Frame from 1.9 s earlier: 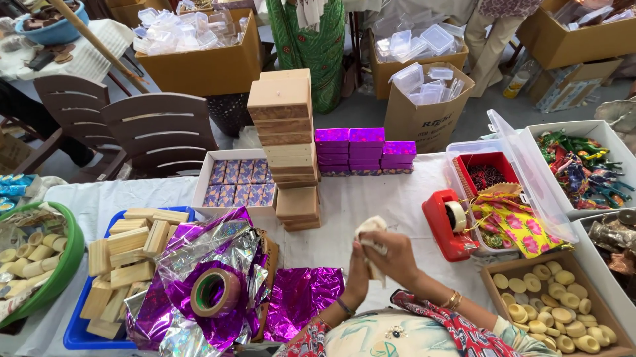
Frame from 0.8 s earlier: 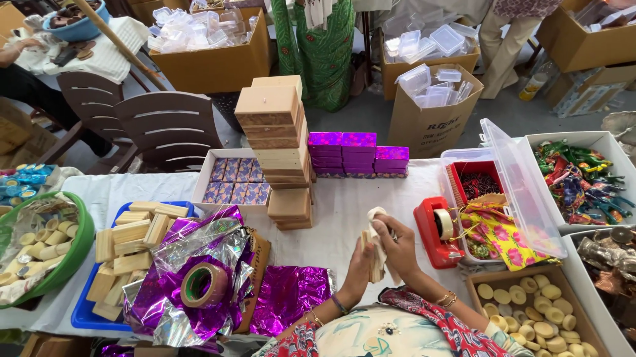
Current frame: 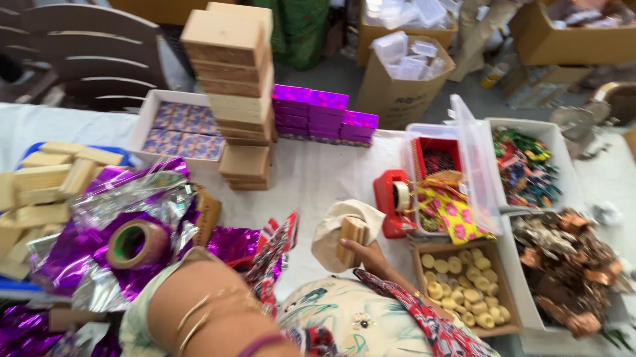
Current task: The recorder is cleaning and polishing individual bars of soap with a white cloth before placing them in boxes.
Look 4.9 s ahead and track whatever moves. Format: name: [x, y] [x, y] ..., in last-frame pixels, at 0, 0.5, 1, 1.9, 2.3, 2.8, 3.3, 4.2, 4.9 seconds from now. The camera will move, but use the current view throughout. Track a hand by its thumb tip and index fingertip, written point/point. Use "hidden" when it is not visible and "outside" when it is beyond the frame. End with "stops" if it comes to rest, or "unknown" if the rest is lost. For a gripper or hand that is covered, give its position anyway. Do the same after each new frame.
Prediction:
white cloth: [338, 230] [337, 227] [329, 234] [378, 190] [337, 215] [336, 206] [324, 222] [330, 225] [338, 212]
pale wood-grained bars: [352, 241] [349, 239] [341, 242] [330, 207] [325, 237] [328, 231] [317, 197] [325, 204] [334, 237]
right hand: [344, 241]/[349, 226] [341, 236]/[344, 222] [349, 229]/[340, 226] [381, 204]/[384, 191] [330, 239]/[328, 223] [331, 221]/[330, 214] [337, 224]/[331, 206] [336, 236]/[329, 216] [345, 222]/[339, 200]

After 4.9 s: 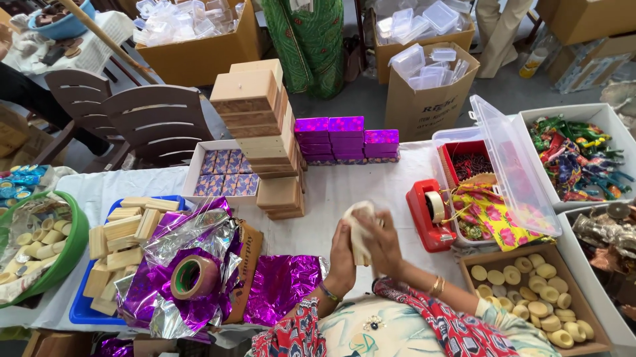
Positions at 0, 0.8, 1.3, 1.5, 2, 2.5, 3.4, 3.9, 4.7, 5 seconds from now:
white cloth: [360, 223] [368, 207] [356, 235] [351, 241] [349, 225] [362, 218] [364, 214] [350, 228] [357, 226] [377, 271]
pale wood-grained bars: [362, 248] [366, 242] [343, 221] [353, 223] [359, 254] [363, 248] [360, 243] [344, 230] [365, 261] [355, 237]
left hand: [342, 223]/[357, 215] [354, 230]/[357, 218] [331, 220]/[357, 216] [333, 224]/[360, 221] [339, 223]/[356, 215] [339, 228]/[363, 223] [340, 224]/[364, 222] [323, 218]/[352, 212] [349, 231]/[366, 226] [363, 234]/[351, 213]
right hand: [369, 232]/[358, 212] [371, 215]/[362, 198] [369, 239]/[367, 225] [352, 242]/[353, 239] [351, 228]/[351, 226] [365, 218]/[364, 218] [363, 218]/[363, 217] [361, 224]/[362, 226] [357, 233]/[358, 232] [370, 226]/[362, 230]

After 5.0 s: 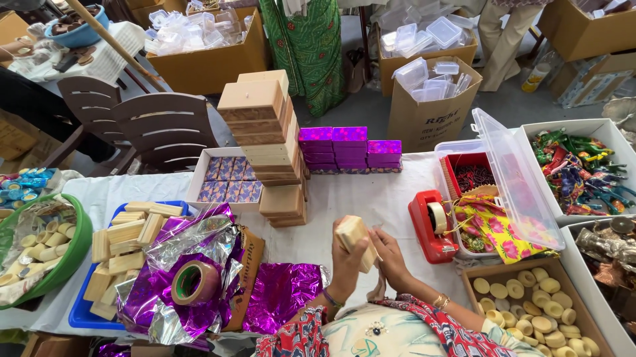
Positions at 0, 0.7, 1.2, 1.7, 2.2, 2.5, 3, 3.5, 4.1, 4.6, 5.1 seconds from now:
white cloth: [379, 278] [374, 261] [350, 284] [364, 212] [347, 220] [335, 215] [337, 217] [338, 212] [334, 217] [333, 213] [385, 228]
pale wood-grained bars: [357, 242] [353, 236] [346, 235] [337, 242] [353, 256] hidden hidden hidden hidden hidden [337, 236]
left hand: [364, 239]/[353, 218] [361, 235]/[351, 222] [339, 225]/[337, 220] [320, 225]/[329, 224] [348, 231]/[342, 213] [345, 228]/[342, 213] [340, 232]/[342, 220] [338, 224]/[341, 209] [343, 232]/[334, 213] [337, 224]/[331, 206] [316, 223]/[328, 214]
right hand: [371, 232]/[363, 236] [371, 234]/[366, 228] [362, 295]/[345, 273] [368, 238]/[363, 232] [357, 233]/[357, 205] [355, 230]/[356, 203] [353, 236]/[356, 202] [352, 234]/[356, 202] [351, 228]/[353, 196] [351, 235]/[354, 203] [388, 203]/[378, 199]

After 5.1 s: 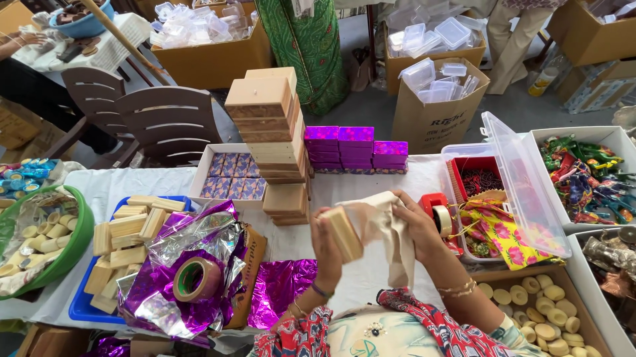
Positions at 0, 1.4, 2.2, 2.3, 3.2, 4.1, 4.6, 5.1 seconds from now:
white cloth: [390, 228] [360, 260] [365, 270] [361, 277] [406, 239] [365, 276] [374, 276] [371, 276]
pale wood-grained bars: [342, 234] [347, 226] [358, 228] [348, 226] [387, 235] [353, 220] [365, 225] [358, 225]
left hand: [321, 221]/[332, 212] [327, 218]/[340, 210] [353, 222]/[354, 214] [333, 219]/[341, 210] [390, 261]/[381, 233] [349, 222]/[348, 210] [359, 229]/[358, 215] [349, 229]/[352, 214]
right hand: [393, 203]/[383, 198] [366, 247]/[374, 227] [368, 240]/[366, 232] [365, 244]/[363, 237] [422, 212]/[403, 209] [364, 243]/[361, 232] [371, 237]/[364, 224] [365, 242]/[361, 232]

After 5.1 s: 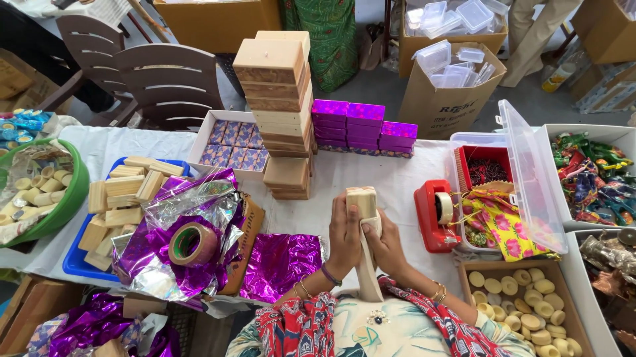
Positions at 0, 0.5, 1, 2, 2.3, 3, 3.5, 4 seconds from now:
white cloth: [369, 256] [372, 255] [369, 257] [383, 221] [394, 225] [366, 217] [368, 197] [360, 218]
pale wood-grained bars: [362, 204] [363, 204] [362, 204] [361, 208] [372, 221] [362, 214] [370, 229] hidden
left hand: [353, 206]/[356, 192] [355, 207]/[358, 193] [353, 207]/[352, 191] [367, 217]/[354, 199] [371, 222]/[373, 209] [354, 208]/[365, 199] [360, 214]/[368, 205] [362, 228]/[356, 208]
right hand: [366, 222]/[363, 211] [368, 220]/[365, 212] [367, 223]/[364, 217] [384, 209]/[384, 191] [400, 201]/[391, 199] [365, 218]/[359, 195] [356, 216]/[356, 198] [351, 235]/[341, 215]

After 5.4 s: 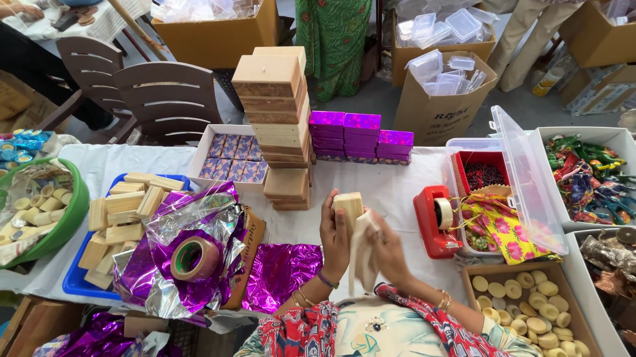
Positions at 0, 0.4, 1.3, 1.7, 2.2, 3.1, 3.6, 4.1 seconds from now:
white cloth: [363, 250] [359, 341] [434, 283] [373, 221] [357, 214] [368, 218] [374, 215] [388, 219]
pale wood-grained bars: [349, 211] [354, 230] [363, 226] [372, 247] [368, 243] [360, 236] [365, 236] [381, 254]
left hand: [341, 212]/[338, 193] [335, 218]/[341, 198] [340, 209]/[356, 200] [360, 223]/[374, 215] [357, 223]/[369, 216] [345, 216]/[366, 215] [350, 220]/[371, 217] [377, 230]/[395, 235]
right hand: [369, 232]/[368, 211] [409, 337]/[371, 329] [446, 301]/[435, 282] [373, 215]/[362, 198] [359, 236]/[351, 230] [365, 219]/[371, 222] [377, 211]/[383, 224] [389, 213]/[397, 222]

